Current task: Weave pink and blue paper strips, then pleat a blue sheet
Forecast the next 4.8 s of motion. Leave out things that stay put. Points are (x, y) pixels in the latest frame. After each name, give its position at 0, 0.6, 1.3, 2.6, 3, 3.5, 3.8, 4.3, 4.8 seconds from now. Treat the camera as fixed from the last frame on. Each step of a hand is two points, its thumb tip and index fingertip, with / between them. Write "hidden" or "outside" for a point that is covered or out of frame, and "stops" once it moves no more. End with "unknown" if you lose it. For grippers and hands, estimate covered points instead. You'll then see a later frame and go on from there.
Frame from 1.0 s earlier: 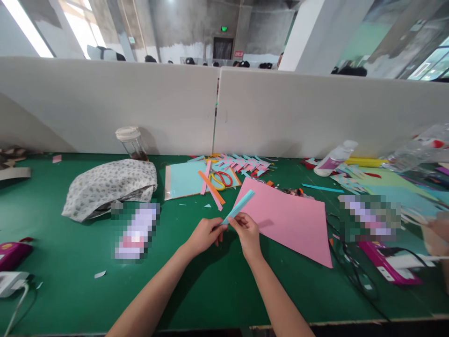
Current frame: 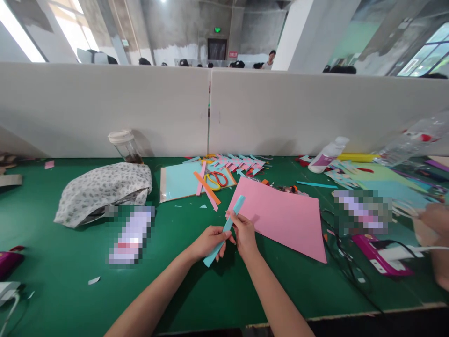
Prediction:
light blue pleated paper sheet: (226, 230) (223, 249) (193, 273) (242, 217) (240, 221) (238, 219) (232, 221) (223, 222) (225, 228)
left hand: (233, 230)/(234, 242) (236, 230)/(235, 238) (224, 223)/(225, 229) (213, 222)/(215, 232) (215, 227)/(217, 233) (213, 226)/(212, 236) (214, 230)/(212, 231) (214, 229)/(212, 231) (218, 234)/(218, 240)
right hand: (230, 212)/(227, 214) (233, 213)/(232, 219) (226, 218)/(227, 222) (223, 219)/(223, 216) (218, 222)/(219, 224) (222, 218)/(222, 221) (217, 221)/(219, 224) (219, 221)/(220, 223) (243, 208)/(242, 216)

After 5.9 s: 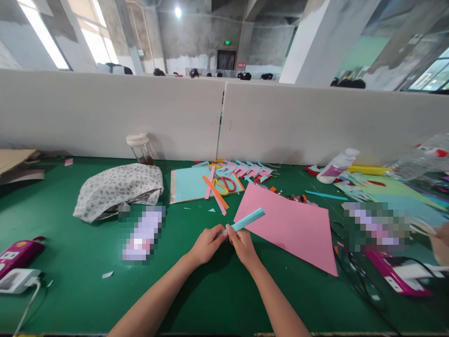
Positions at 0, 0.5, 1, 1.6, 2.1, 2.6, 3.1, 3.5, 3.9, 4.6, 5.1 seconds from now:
light blue pleated paper sheet: (235, 227) (237, 232) (238, 239) (236, 233) (252, 223) (249, 224) (246, 224) (242, 221) (238, 224) (224, 264) (225, 271)
left hand: (227, 232)/(225, 241) (231, 236)/(228, 244) (232, 243)/(228, 251) (229, 238)/(226, 246) (226, 231)/(225, 241) (227, 233)/(225, 242) (223, 228)/(225, 229) (222, 226)/(226, 234) (219, 233)/(221, 231) (205, 268)/(214, 261) (208, 277)/(212, 274)
right hand: (228, 227)/(235, 244) (242, 219)/(247, 241) (263, 216)/(259, 232) (258, 221)/(250, 237) (240, 220)/(246, 239) (228, 227)/(240, 245) (237, 218)/(239, 225) (235, 222)/(235, 218) (240, 223)/(257, 208) (244, 265)/(232, 261) (243, 279)/(231, 272)

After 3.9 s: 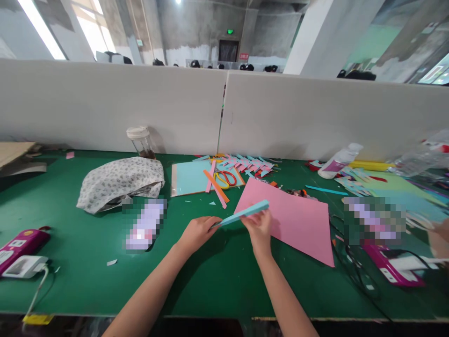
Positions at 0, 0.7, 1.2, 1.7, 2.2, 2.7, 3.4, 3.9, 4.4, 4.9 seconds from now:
light blue pleated paper sheet: (239, 216) (225, 254) (225, 260) (228, 264) (228, 263) (224, 262) (226, 260) stops
left hand: (219, 225)/(222, 223) (206, 257)/(214, 251) (209, 266)/(212, 264) (219, 271)/(223, 265) (214, 269)/(219, 268) (198, 261)/(199, 266) (198, 256)/(193, 260) (198, 257)/(193, 260) (209, 271)/(223, 259) (227, 296)/(224, 263)
right hand: (241, 216)/(257, 201) (243, 256)/(232, 252) (242, 268)/(231, 262) (244, 274)/(230, 267) (240, 266)/(238, 270) (250, 262)/(251, 269) (251, 258)/(257, 263) (249, 254)/(260, 265) (250, 254)/(264, 257) (242, 273)/(231, 263)

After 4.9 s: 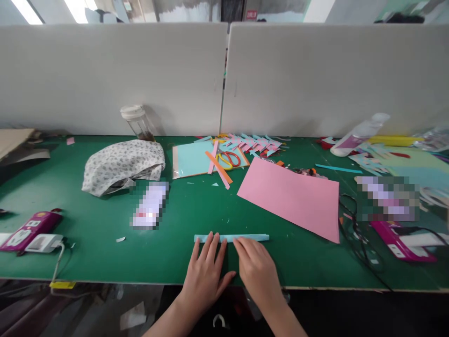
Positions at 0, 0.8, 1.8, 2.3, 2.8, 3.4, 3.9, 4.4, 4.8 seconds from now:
light blue pleated paper sheet: (232, 238) (231, 239) (230, 238) (228, 238) (226, 237) (254, 224) (240, 212) (230, 204) (232, 187)
large pink paper sheet: (292, 197) (292, 197) (292, 197) (292, 197) (292, 197) (294, 193) (295, 145) (202, 176) (202, 176)
left hand: (231, 268)/(228, 240) (219, 268)/(225, 242) (221, 270)/(224, 241) (204, 264)/(209, 240) (205, 249)/(210, 237) (230, 230)/(233, 227) (225, 217)/(226, 213) (216, 204)/(214, 208) (215, 194)/(219, 205)
right hand: (245, 249)/(235, 240) (232, 257)/(226, 242) (233, 263)/(233, 237) (227, 263)/(227, 237) (239, 248)/(227, 236) (300, 215)/(281, 202) (256, 163)/(240, 155) (251, 173)/(247, 172) (273, 188)/(274, 192)

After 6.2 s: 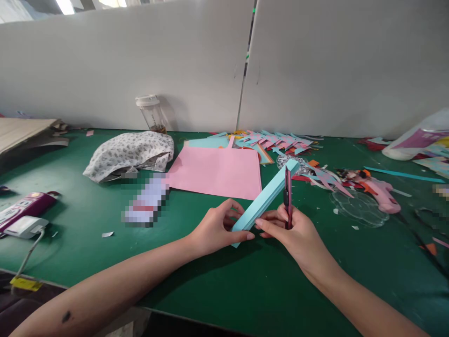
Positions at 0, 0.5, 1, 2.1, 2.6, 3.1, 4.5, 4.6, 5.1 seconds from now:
light blue pleated paper sheet: (263, 200) (262, 198) (266, 202) (261, 188) (222, 193) (222, 193) (152, 119) (158, 128) (263, 171)
dark red pen: (288, 197) (310, 188) (317, 189) (346, 187) (340, 210) (439, 205) (312, 194) (370, 188) (364, 197)
left hand: (254, 237)/(240, 218) (239, 201)/(236, 196) (238, 200)/(237, 200) (196, 161)/(196, 169) (388, 63)/(403, 49) (300, 254)/(301, 227) (128, 98)/(142, 104) (144, 118)/(157, 123) (319, 181)/(320, 179)
right hand: (258, 217)/(284, 221) (283, 211)/(308, 212) (294, 211)/(317, 213) (307, 206)/(317, 198) (309, 203)/(311, 216) (422, 189)/(436, 182) (295, 190)/(288, 200) (334, 180)/(321, 187) (348, 180)/(342, 196)

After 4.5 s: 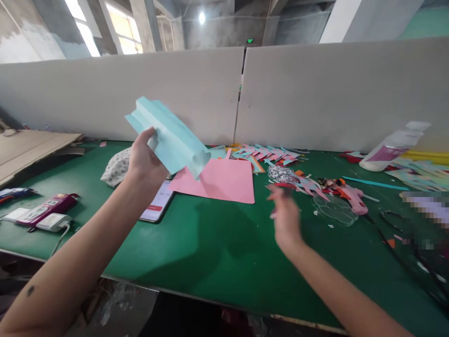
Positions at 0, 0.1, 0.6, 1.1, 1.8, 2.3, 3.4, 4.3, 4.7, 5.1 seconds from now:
light blue pleated paper sheet: (169, 139) (174, 145) (246, 176) (281, 216) (256, 208) (249, 205) stops
dark red pen: (286, 195) (326, 190) (318, 195) (350, 184) (317, 184) (276, 213) (292, 205) (258, 229) (258, 228) (272, 226)
left hand: (157, 126)/(165, 129) (165, 138)/(173, 141) (282, 182)/(286, 182) (294, 246)/(291, 255) (232, 244)/(240, 242) (222, 239)/(226, 232) (221, 234)/(223, 233) stops
right hand: (274, 192)/(270, 200) (303, 185)/(295, 191) (307, 183)/(306, 196) (320, 193)/(343, 198) (287, 199)/(306, 204) (269, 222)/(280, 235) (295, 213)/(291, 205) (263, 219)/(255, 228) (258, 220)/(254, 227) (273, 219)/(271, 229)

